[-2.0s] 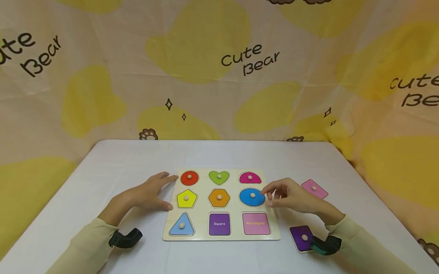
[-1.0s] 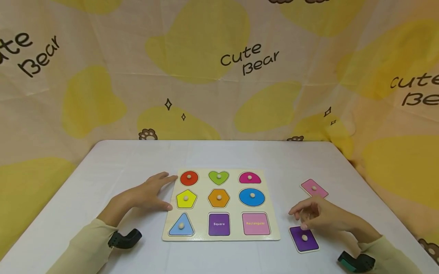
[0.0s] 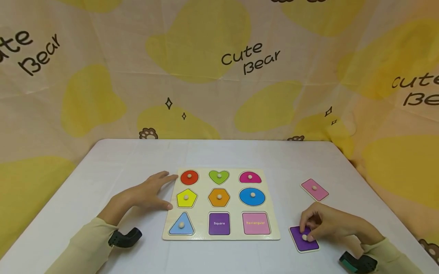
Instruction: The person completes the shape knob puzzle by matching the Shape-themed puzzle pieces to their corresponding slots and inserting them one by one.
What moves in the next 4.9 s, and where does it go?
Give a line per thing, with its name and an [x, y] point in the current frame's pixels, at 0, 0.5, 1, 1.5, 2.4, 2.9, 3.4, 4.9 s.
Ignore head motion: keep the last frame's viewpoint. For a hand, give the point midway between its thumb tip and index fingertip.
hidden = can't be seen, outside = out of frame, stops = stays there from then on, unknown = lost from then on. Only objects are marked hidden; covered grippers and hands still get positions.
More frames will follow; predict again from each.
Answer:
purple square puzzle piece: [305, 238] [304, 237] [300, 225] [283, 213] [248, 208] [232, 211] [222, 216] [219, 222]
right hand: [302, 237] [303, 238] [299, 225] [282, 214] [246, 208] [230, 213] [220, 219] [216, 224]

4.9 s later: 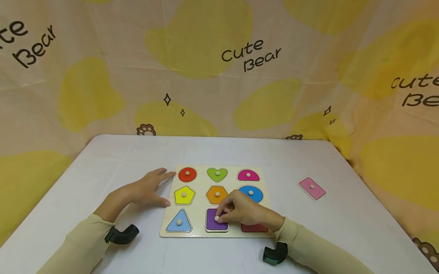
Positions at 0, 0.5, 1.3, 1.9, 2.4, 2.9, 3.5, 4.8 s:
right hand: [214, 221] [214, 222] [216, 218] [227, 201] [251, 192] [277, 181] [297, 179] [310, 186]

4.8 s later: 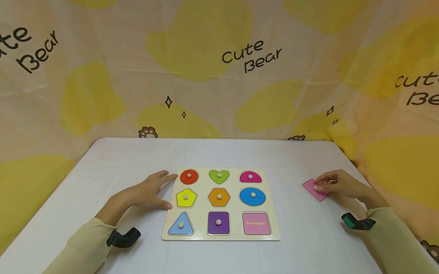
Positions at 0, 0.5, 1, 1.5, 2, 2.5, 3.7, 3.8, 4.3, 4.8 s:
pink rectangle puzzle piece: [316, 190] [315, 189] [314, 188] [310, 185] [302, 184] [291, 184] [272, 192] [271, 193] [267, 198] [264, 202]
right hand: [313, 187] [313, 188] [312, 188] [307, 184] [301, 184] [288, 184] [269, 193] [268, 195] [264, 199] [261, 204]

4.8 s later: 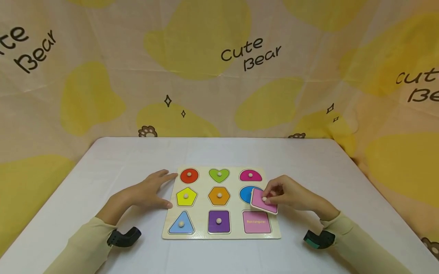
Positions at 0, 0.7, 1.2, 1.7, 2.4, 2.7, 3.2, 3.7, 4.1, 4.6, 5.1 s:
pink rectangle puzzle piece: [264, 200] [261, 206] [259, 210] [258, 214] [257, 220] stops
right hand: [261, 202] [258, 207] [256, 212] [255, 216] [253, 221] stops

